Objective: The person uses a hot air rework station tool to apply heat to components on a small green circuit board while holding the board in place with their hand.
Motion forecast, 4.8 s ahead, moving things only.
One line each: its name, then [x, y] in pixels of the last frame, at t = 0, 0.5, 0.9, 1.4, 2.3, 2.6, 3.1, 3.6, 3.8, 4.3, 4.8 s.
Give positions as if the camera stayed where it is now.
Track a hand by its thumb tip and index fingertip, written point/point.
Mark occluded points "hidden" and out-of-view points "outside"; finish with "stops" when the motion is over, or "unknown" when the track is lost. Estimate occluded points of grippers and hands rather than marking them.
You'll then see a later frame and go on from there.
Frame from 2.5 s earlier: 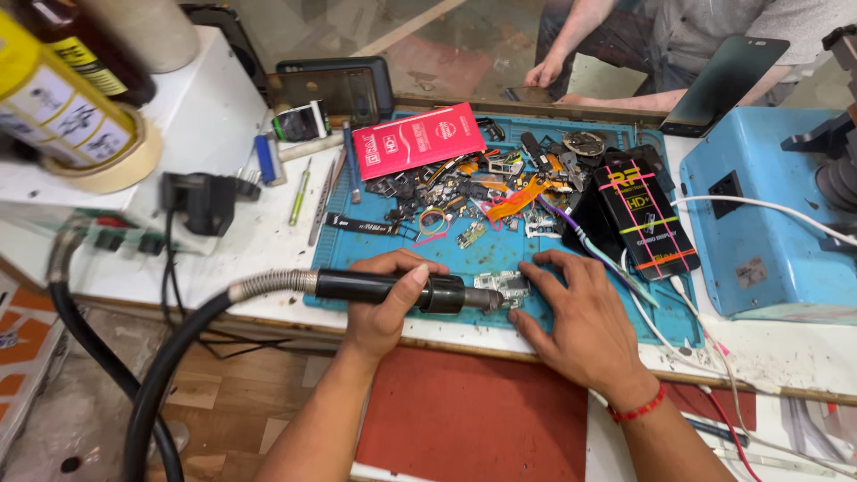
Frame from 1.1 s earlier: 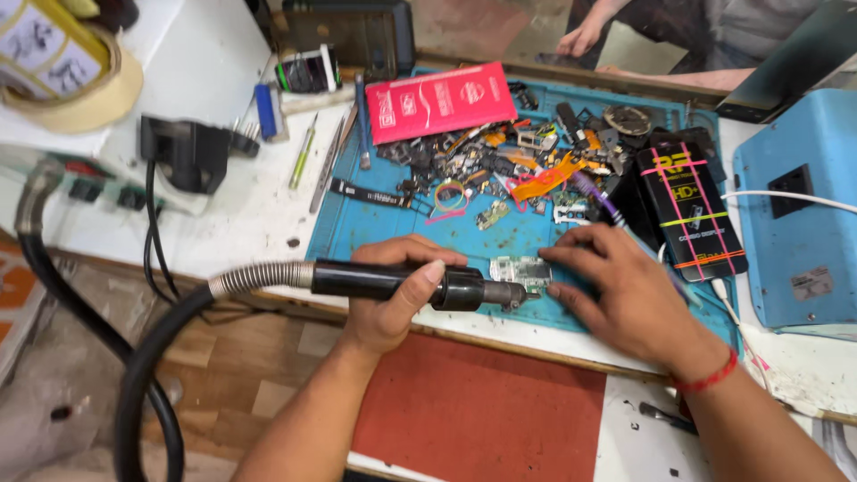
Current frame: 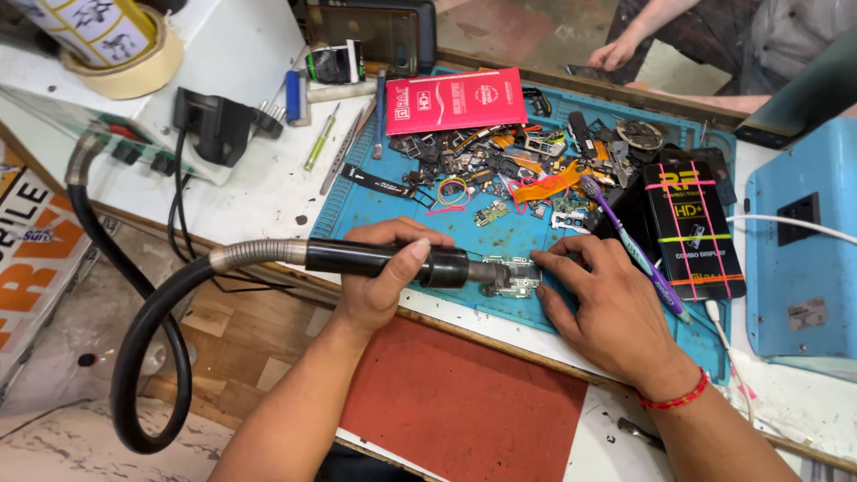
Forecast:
left hand: [423, 246]/[438, 246] [432, 254]/[444, 249] [437, 258]/[448, 246] [439, 263]/[447, 252] [431, 259]/[444, 253] [433, 260]/[445, 250] [431, 257]/[443, 249] [432, 255]/[442, 249] [435, 265]/[444, 259] [425, 244]/[439, 236] [442, 265]/[455, 253]

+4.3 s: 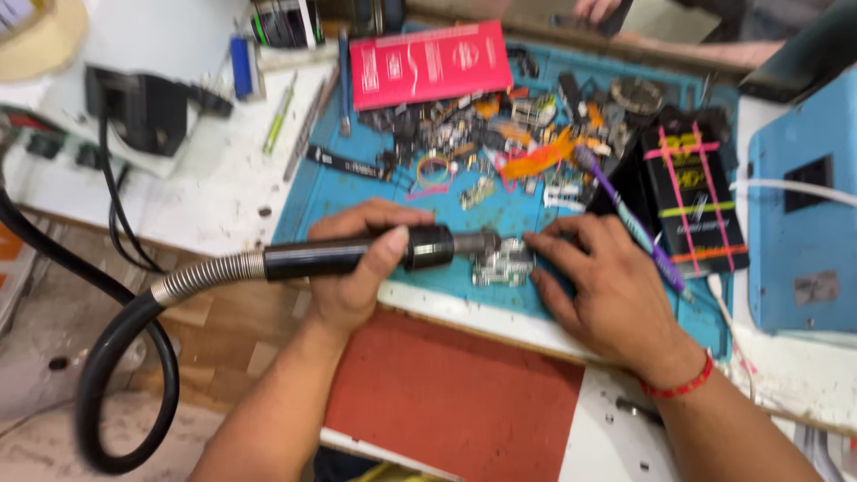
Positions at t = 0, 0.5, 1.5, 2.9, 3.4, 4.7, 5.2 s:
black hot air gun handpiece: [378, 252] [389, 264] [387, 265] [399, 274] [396, 274] [386, 280] [370, 265]
left hand: [399, 236]/[415, 224] [420, 259]/[434, 243] [410, 255]/[427, 241] [432, 275]/[439, 249] [429, 278]/[439, 250] [416, 271]/[428, 256] [394, 244]/[405, 231]
right hand: [536, 278]/[529, 239] [534, 278]/[527, 239] [533, 276]/[528, 238] [532, 277]/[526, 238] [533, 276]/[525, 239] [524, 297]/[525, 244] [526, 296]/[534, 244]

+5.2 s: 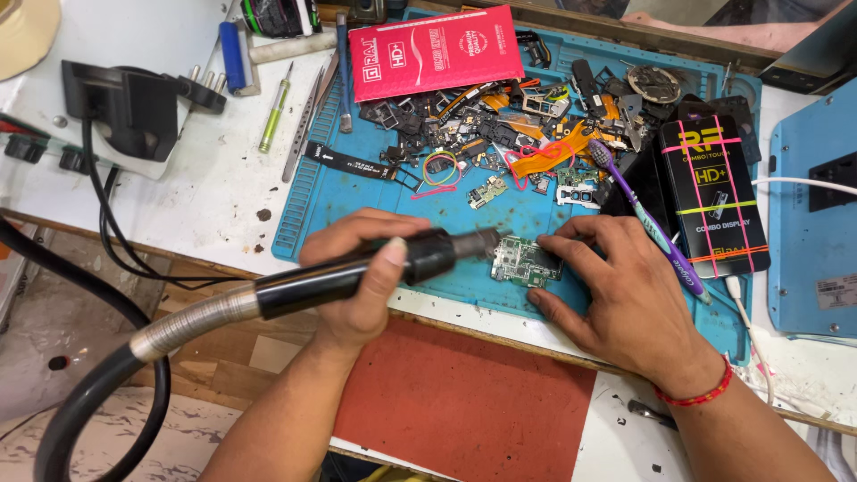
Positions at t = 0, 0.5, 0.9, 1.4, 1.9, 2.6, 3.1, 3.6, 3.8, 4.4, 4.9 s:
black hot air gun handpiece: [375, 269] [380, 287] [374, 276] [373, 270] [371, 264] [382, 278] [374, 267] [379, 276] [381, 280] [381, 273] [376, 271]
left hand: [400, 247]/[411, 232] [409, 272]/[418, 254] [396, 262]/[410, 245] [398, 256]/[407, 240] [396, 242]/[405, 233] [405, 265]/[421, 250] [398, 246]/[407, 231] [399, 260]/[416, 244] [406, 268]/[417, 252] [405, 256]/[417, 243] [403, 254]/[412, 239]
right hand: [535, 296]/[544, 243] [536, 297]/[555, 249] [542, 290]/[544, 239] [542, 292]/[542, 238] [544, 292]/[544, 238] [545, 294]/[545, 239] [543, 296]/[544, 239] [545, 295]/[544, 242] [549, 296]/[549, 245] [557, 297]/[546, 245] [556, 293]/[544, 243]

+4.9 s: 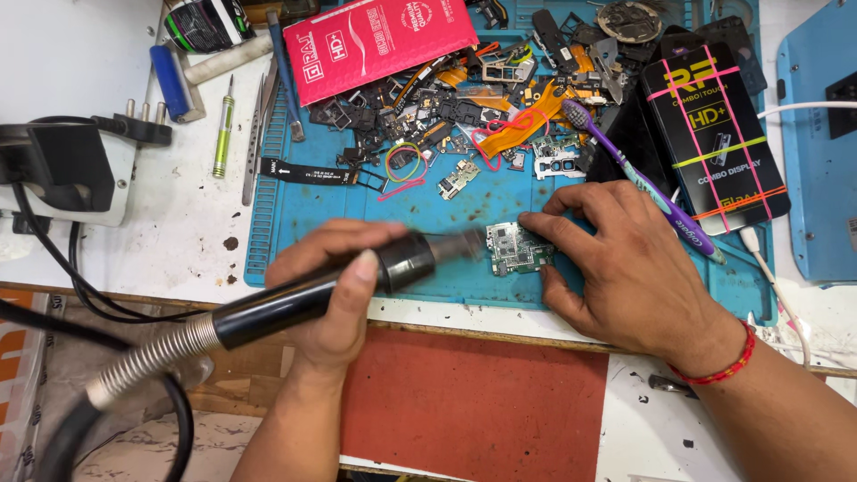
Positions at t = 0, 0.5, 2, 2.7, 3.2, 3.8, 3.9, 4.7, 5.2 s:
black hot air gun handpiece: [345, 283] [350, 292] [339, 277] [365, 296] [359, 300] [355, 299] [349, 283] stops
left hand: [369, 261]/[382, 240] [371, 277]/[388, 253] [370, 253]/[379, 230] [401, 282]/[410, 255] [390, 277]/[401, 250] [379, 278]/[396, 255] [381, 272]/[394, 247] stops

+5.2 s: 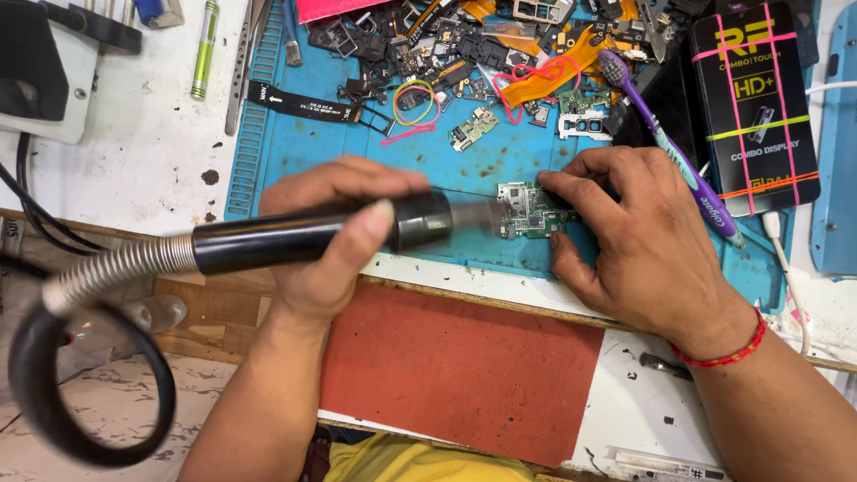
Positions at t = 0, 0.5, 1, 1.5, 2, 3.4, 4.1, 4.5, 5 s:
black hot air gun handpiece: [348, 230] [363, 251] [343, 223] [330, 227] [346, 235] [367, 223] [386, 132] [381, 184] [388, 198]
left hand: [382, 213]/[397, 192] [399, 232]/[413, 202] [379, 210]/[395, 190] [363, 206]/[380, 192] [381, 214]/[395, 193] [392, 198]/[415, 196] [399, 96]/[441, 110] [426, 154]/[451, 164] [450, 170]/[463, 164]
right hand: [560, 239]/[548, 183] [583, 224]/[566, 171] [573, 222]/[563, 171] [571, 219]/[566, 170] [575, 215]/[568, 171] [587, 215]/[580, 169] [583, 223]/[585, 181] [588, 229]/[583, 179] [588, 232]/[580, 182]

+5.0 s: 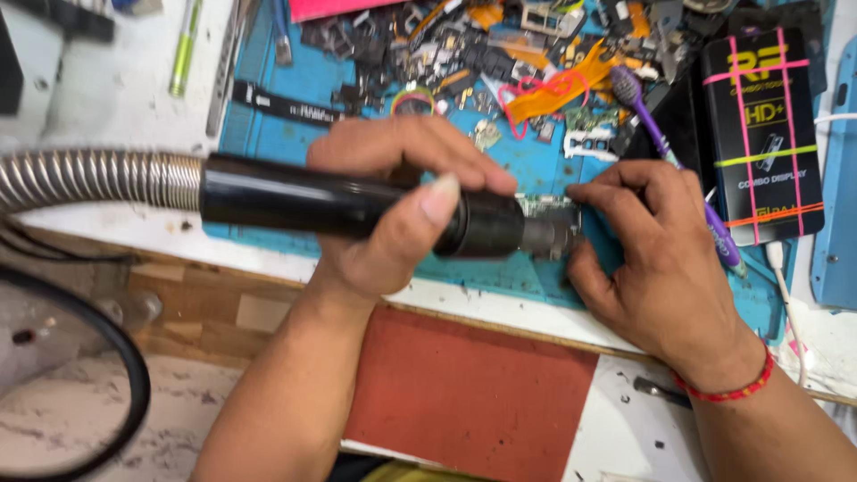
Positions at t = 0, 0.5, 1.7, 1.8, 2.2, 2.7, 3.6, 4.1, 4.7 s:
black hot air gun handpiece: [382, 212] [468, 69] [472, 14] [458, 27] [446, 36] [442, 27] [369, 246] [370, 283] [361, 257]
left hand: [449, 188]/[463, 178] [565, 88]/[527, 127] [603, 49]/[523, 101] [578, 59]/[511, 103] [607, 48]/[548, 87] [580, 18]/[528, 55] [390, 217]/[412, 190] [398, 266]/[418, 228] [393, 243]/[410, 208]
right hand: [583, 244]/[578, 194] [593, 237]/[599, 191] [585, 238]/[587, 186] [587, 242]/[589, 188] [583, 237]/[587, 185] [577, 236]/[581, 184] [586, 241]/[585, 195] [588, 242]/[580, 194] [587, 239]/[576, 193]

